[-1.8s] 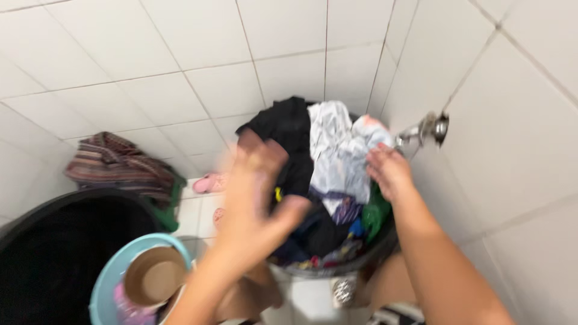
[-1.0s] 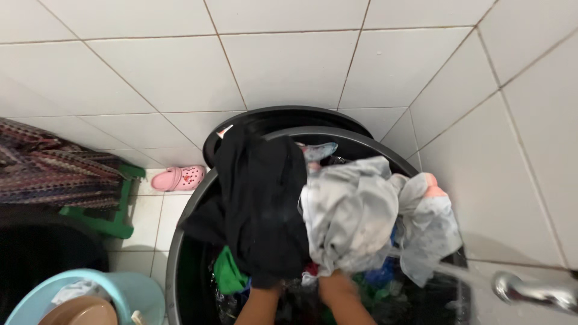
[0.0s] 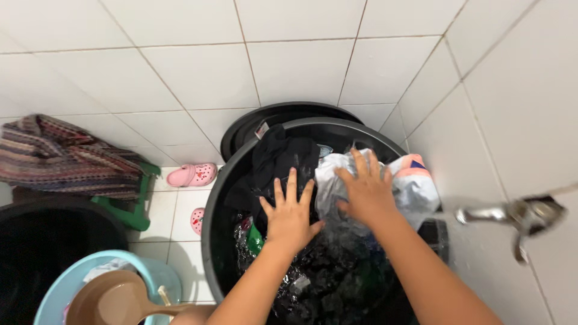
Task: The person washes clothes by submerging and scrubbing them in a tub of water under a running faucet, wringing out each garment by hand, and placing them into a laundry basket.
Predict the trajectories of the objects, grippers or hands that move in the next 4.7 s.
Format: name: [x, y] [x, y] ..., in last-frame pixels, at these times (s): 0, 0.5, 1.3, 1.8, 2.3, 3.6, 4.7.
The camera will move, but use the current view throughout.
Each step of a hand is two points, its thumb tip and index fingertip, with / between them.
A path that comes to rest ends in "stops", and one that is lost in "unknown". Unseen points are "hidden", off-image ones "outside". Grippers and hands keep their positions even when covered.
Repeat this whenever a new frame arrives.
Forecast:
navy striped shorts with pink trim and grey inside: [414, 188] [374, 228] [351, 254] [324, 260] [302, 244] [345, 279] [353, 324]
black garment: [275, 172] [271, 237] [271, 239] [282, 272] hidden hidden hidden
left hand: [320, 224]/[307, 187] [290, 271]/[293, 254] [294, 274]/[292, 243] [283, 186]/[280, 184] [316, 259]/[309, 227] [292, 195]/[298, 187] [311, 207]/[333, 219]
right hand: [341, 204]/[338, 169] [335, 283]/[339, 269] [328, 288]/[324, 282] [365, 180]/[359, 161] [387, 197]/[380, 184] [415, 132]/[411, 135] [346, 243]/[327, 239]

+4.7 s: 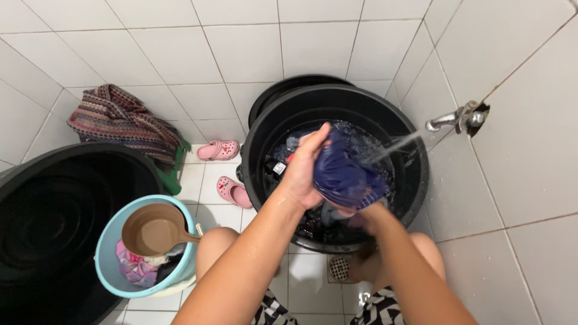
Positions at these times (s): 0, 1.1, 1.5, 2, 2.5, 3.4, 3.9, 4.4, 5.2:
navy striped shorts with pink trim and grey inside: [348, 173] [329, 187] [317, 208] [310, 214] [315, 167] [336, 110] [341, 117] [316, 177] [334, 158]
left hand: [322, 128]/[337, 138] [308, 195]/[290, 193] [305, 220]/[295, 217] [286, 226]/[281, 208] [331, 112]/[330, 130] [298, 57]/[323, 66] [287, 132]/[276, 118] [303, 128]/[316, 134] [298, 141]/[291, 146]
right hand: [347, 177]/[332, 178] [369, 222]/[356, 189] [330, 232]/[333, 225] [324, 227]/[325, 223] [339, 148]/[332, 154] [310, 151]/[303, 148] [398, 34]/[412, 9] [347, 149]/[344, 157] [381, 131]/[384, 115]

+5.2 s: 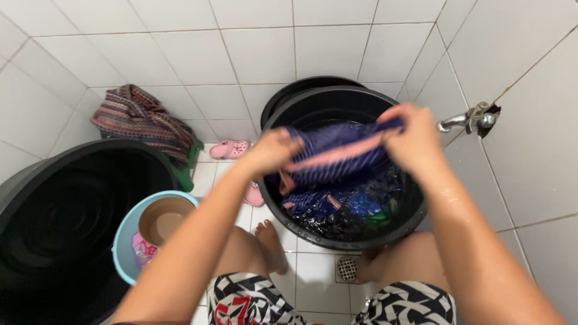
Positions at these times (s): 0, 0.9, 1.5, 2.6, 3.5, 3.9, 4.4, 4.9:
navy striped shorts with pink trim and grey inside: [336, 161] [316, 214] [334, 129] [334, 153] [353, 148] [364, 154] [344, 215] [257, 193]
left hand: [301, 143]/[294, 148] [304, 222]/[306, 208] [327, 124]/[316, 130] [344, 204]/[313, 157] [322, 159]/[356, 161] [362, 159]/[366, 123] [354, 258]/[362, 251] [240, 193]/[226, 175]
right hand: [383, 134]/[386, 119] [340, 233]/[337, 211] [341, 124]/[346, 93] [342, 165]/[341, 126] [374, 129]/[367, 116] [367, 125]/[344, 132] [319, 202]/[321, 196] [252, 158]/[247, 189]

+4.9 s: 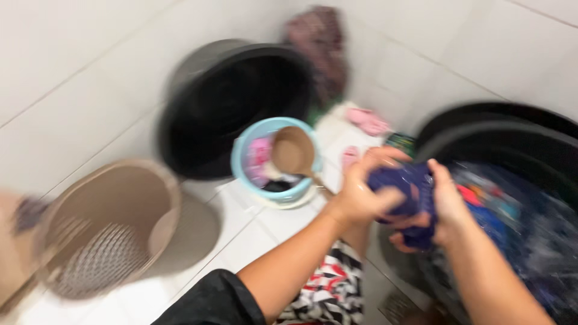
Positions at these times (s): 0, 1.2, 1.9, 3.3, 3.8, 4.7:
black garment: hidden [430, 220] outside [466, 249] outside outside
left hand: [400, 191]/[402, 165] [441, 255]/[441, 240] [497, 229]/[490, 208] [432, 281]/[439, 226] outside [559, 223]/[573, 210]
right hand: [424, 161]/[393, 185] [483, 277]/[476, 274] outside [473, 242]/[475, 236] outside outside

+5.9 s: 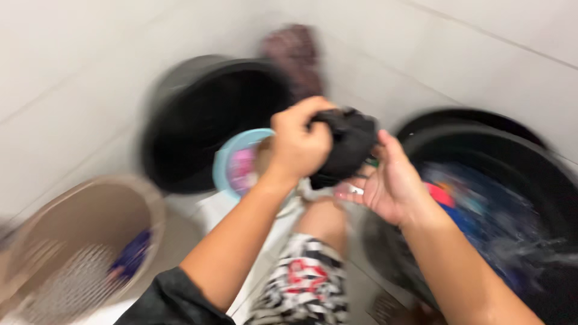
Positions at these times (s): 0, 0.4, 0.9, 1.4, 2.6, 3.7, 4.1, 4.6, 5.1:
black garment: [343, 144] [93, 238] [145, 246] hidden hidden hidden hidden hidden hidden
royal blue shorts: [462, 224] [462, 224] [462, 224] [462, 224] [459, 239] [462, 254] [483, 258] [453, 270] [407, 246]
left hand: [318, 122]/[333, 112] [122, 230]/[92, 207] [387, 208]/[395, 196] [409, 234]/[400, 237] [465, 261]/[464, 235] [524, 226]/[520, 232] [459, 244]/[465, 249] [458, 266]/[440, 239] [409, 262]/[386, 243]
right hand: [381, 133]/[352, 143] [228, 200]/[233, 184] [487, 209]/[484, 203] [416, 288]/[434, 278] [509, 243]/[506, 226] [483, 264]/[457, 260] [574, 270]/[533, 237] [470, 324]/[464, 305] [413, 275]/[419, 267]

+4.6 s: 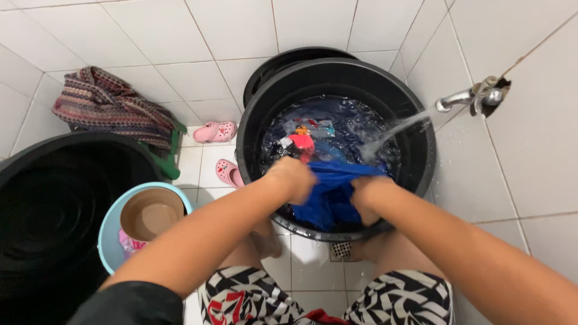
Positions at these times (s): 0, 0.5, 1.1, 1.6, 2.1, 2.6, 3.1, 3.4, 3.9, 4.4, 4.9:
royal blue shorts: [332, 191] [315, 193] [346, 173] [308, 141] [305, 120] [347, 140] [327, 108] [329, 130] [319, 193] [334, 171] [325, 133]
left hand: [326, 190]/[310, 177] [320, 203]/[299, 201] [311, 208]/[299, 196] [310, 81]/[320, 100] [188, 61]/[224, 71] [278, 127]/[283, 126] [267, 33]/[276, 43] [292, 76]/[290, 79] [312, 218]/[293, 189] [356, 149]/[346, 150] [282, 147]/[308, 162]
right hand: [363, 221]/[357, 208] [333, 207]/[334, 197] [370, 143]/[372, 145] [323, 173]/[320, 171] [389, 46]/[397, 60] [443, 46]/[432, 56] [424, 74]/[419, 91] [418, 102]/[416, 111] [327, 230]/[329, 188] [312, 200]/[327, 166] [327, 143]/[327, 123]

